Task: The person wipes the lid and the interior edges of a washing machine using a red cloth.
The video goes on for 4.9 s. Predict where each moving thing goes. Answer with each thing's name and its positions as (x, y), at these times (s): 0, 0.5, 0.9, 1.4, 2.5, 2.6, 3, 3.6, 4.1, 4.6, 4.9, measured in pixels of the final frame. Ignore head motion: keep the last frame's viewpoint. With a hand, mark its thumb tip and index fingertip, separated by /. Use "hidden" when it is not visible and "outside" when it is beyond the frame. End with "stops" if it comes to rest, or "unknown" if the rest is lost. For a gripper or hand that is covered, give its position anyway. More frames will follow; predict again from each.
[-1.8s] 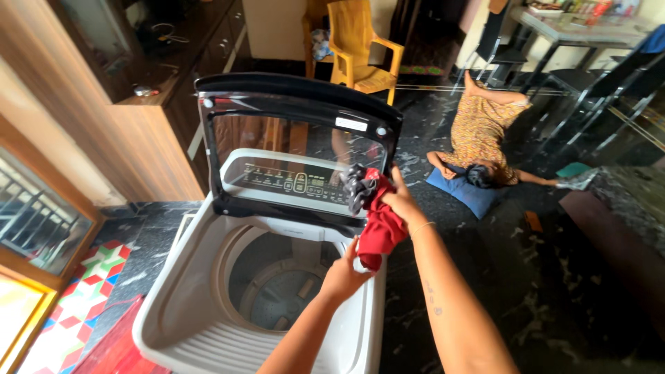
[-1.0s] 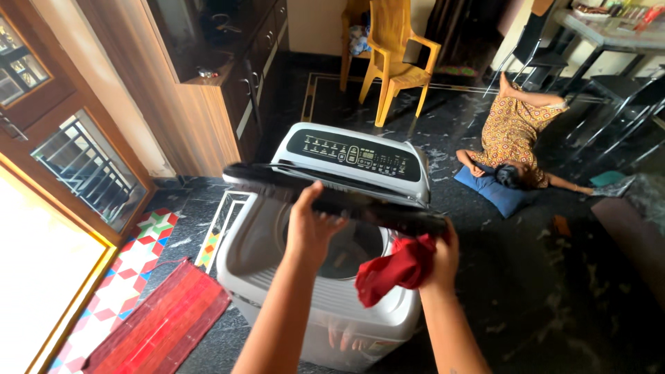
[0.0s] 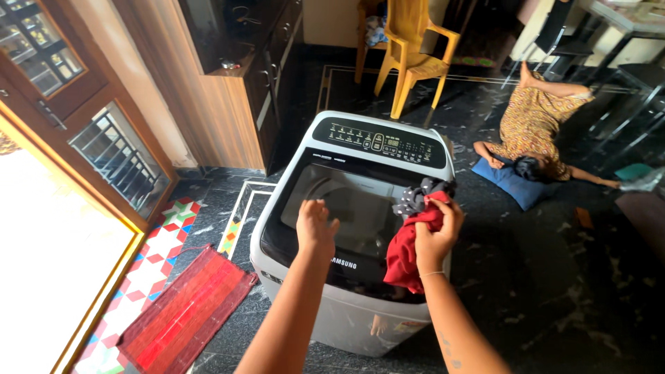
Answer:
red cloth with grey dotted part: (418, 231) (380, 204) (373, 185) (341, 227) (324, 184) (339, 185) (411, 196) (313, 159) (433, 156) (312, 147) (306, 180)
left hand: (316, 202)/(319, 200) (320, 218)/(304, 198) (323, 212)/(306, 195) (333, 222)/(318, 183) (317, 205)/(316, 183) (317, 207)/(319, 199) (296, 181)/(287, 170) (299, 177)/(288, 169) (300, 175)/(292, 168) (295, 171)/(276, 159) (296, 175)/(287, 165)
right hand: (424, 220)/(433, 203) (376, 227)/(382, 199) (368, 199)/(372, 178) (339, 208)/(334, 200) (315, 184)/(331, 173) (338, 190)/(349, 183) (414, 207)/(420, 195) (303, 178)/(303, 165) (423, 172)/(435, 160) (310, 177)/(309, 162) (314, 206)/(311, 192)

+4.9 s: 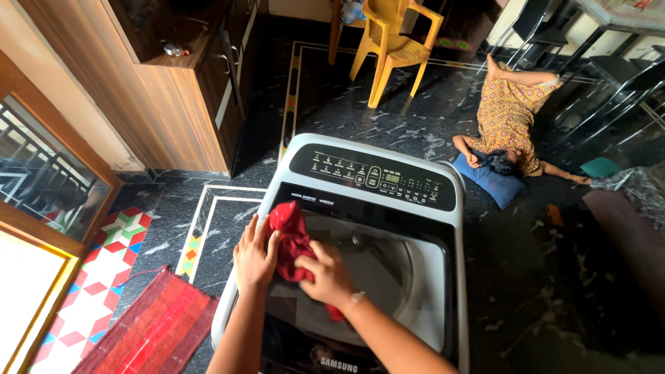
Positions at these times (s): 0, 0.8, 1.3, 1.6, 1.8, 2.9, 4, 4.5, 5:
red cloth with grey dotted part: (293, 243) (391, 233) (321, 224) (320, 213) (373, 201) (306, 249) (371, 230) (327, 231) (322, 265)
left hand: (278, 233)/(265, 215) (282, 234)/(275, 221) (280, 233)/(270, 217) (281, 233)/(270, 216) (281, 233)/(271, 216) (276, 235)/(267, 217) (272, 235)/(264, 218) (273, 235)/(268, 221) (275, 241)/(271, 229)
right hand: (304, 278)/(300, 262) (372, 229)/(381, 210) (298, 259)/(292, 244) (303, 262)/(295, 249) (348, 233)/(348, 218) (310, 249)/(314, 236) (357, 255)/(369, 237) (318, 259)/(321, 233) (318, 296)/(313, 276)

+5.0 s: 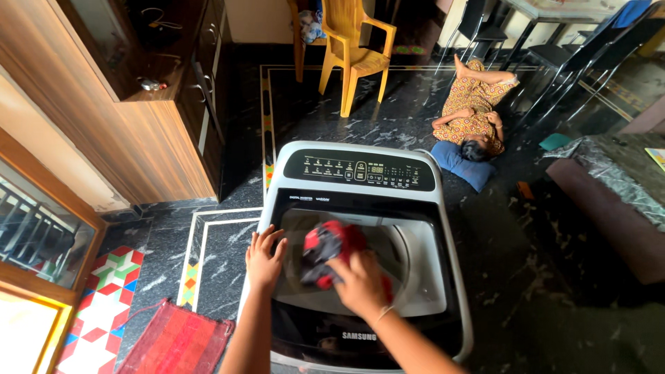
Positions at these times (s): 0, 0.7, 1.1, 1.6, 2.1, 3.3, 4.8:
red cloth with grey dotted part: (335, 252) (329, 227) (327, 258) (356, 231) (280, 210) (359, 185) (396, 244)
left hand: (286, 241)/(281, 231) (330, 280)/(308, 236) (353, 287)/(335, 241) (369, 242)/(375, 230) (293, 215)/(296, 204) (366, 192)/(372, 188) (391, 234)/(391, 226)
right hand: (336, 280)/(329, 262) (337, 260)/(328, 237) (372, 231)/(365, 227) (397, 223)/(392, 218) (390, 224)/(388, 221) (421, 214)/(419, 210) (407, 231)/(400, 222)

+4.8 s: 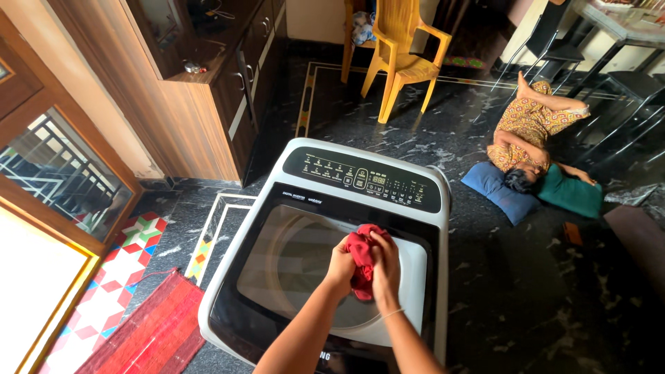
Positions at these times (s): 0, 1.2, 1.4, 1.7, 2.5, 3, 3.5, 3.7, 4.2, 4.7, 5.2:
red cloth with grey dotted part: (365, 258) (321, 207) (350, 193) (403, 192) (263, 207) (320, 174) (403, 207) (340, 208) (255, 219) (410, 240) (287, 254)
left hand: (364, 247)/(366, 237) (290, 258)/(293, 239) (273, 249)/(266, 229) (272, 245)/(261, 221) (256, 234)/(251, 220) (256, 232)/(253, 218) (254, 231)/(251, 217) (254, 232)/(248, 215) (250, 231)/(244, 214) (261, 246)/(258, 227) (259, 266)/(249, 244)
right hand: (376, 246)/(372, 236) (305, 228)/(307, 217) (343, 214)/(342, 206) (386, 207)/(390, 197) (255, 231)/(248, 207) (317, 199)/(314, 182) (384, 221)/(392, 206) (322, 223)/(327, 211) (248, 242)/(250, 233) (388, 250)/(397, 237) (280, 272)/(276, 259)

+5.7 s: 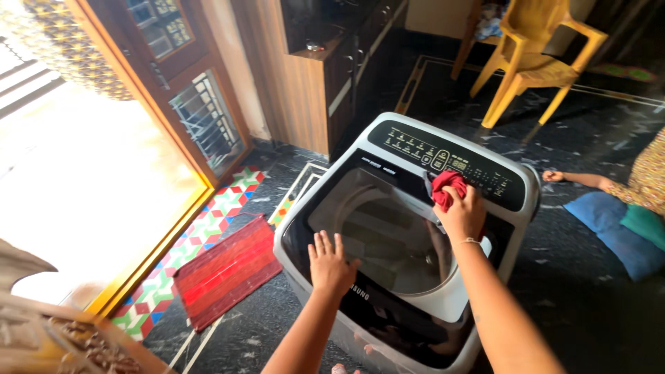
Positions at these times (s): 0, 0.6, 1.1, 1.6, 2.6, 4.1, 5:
red cloth with grey dotted part: (449, 191) (377, 251) (375, 219) (385, 187) (341, 242) (341, 251) (362, 215)
left hand: (356, 258)/(334, 232) (356, 267)/(340, 250) (361, 272)/(346, 250) (353, 279)/(338, 259) (378, 272)/(352, 265) (387, 269)/(347, 272) (383, 268)/(344, 272)
right hand: (437, 203)/(440, 190) (374, 278)/(367, 255) (374, 246)/(370, 223) (380, 213)/(373, 191) (350, 258)/(333, 252) (349, 271)/(332, 256) (361, 245)/(355, 218)

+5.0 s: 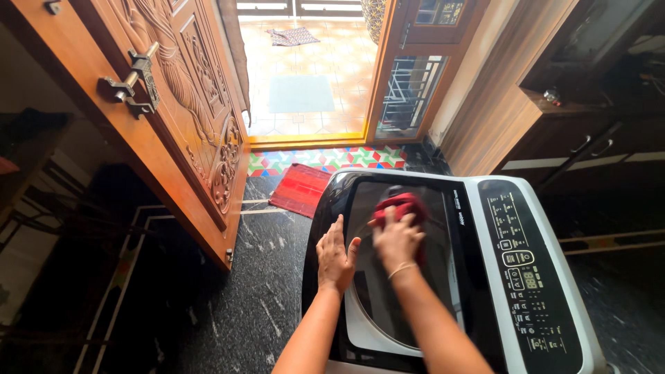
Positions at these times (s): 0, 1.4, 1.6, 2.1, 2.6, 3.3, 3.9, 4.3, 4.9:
red cloth with grey dotted part: (399, 212) (378, 275) (392, 282) (442, 285) (393, 258) (427, 300) (419, 293) (410, 249) (423, 240)
left hand: (359, 239)/(338, 216) (355, 238)/(346, 222) (356, 239)/(348, 224) (367, 261)/(361, 245) (383, 277)/(371, 251) (392, 292)/(381, 261) (396, 257)/(374, 249) (413, 259)/(375, 246) (442, 249)/(382, 242)
right hand: (375, 227)/(393, 209) (359, 295)/(363, 267) (380, 309)/(382, 281) (421, 307)/(425, 278) (381, 278)/(378, 255) (416, 318)/(411, 289) (394, 308)/(397, 277) (385, 271)/(387, 241) (417, 268)/(408, 242)

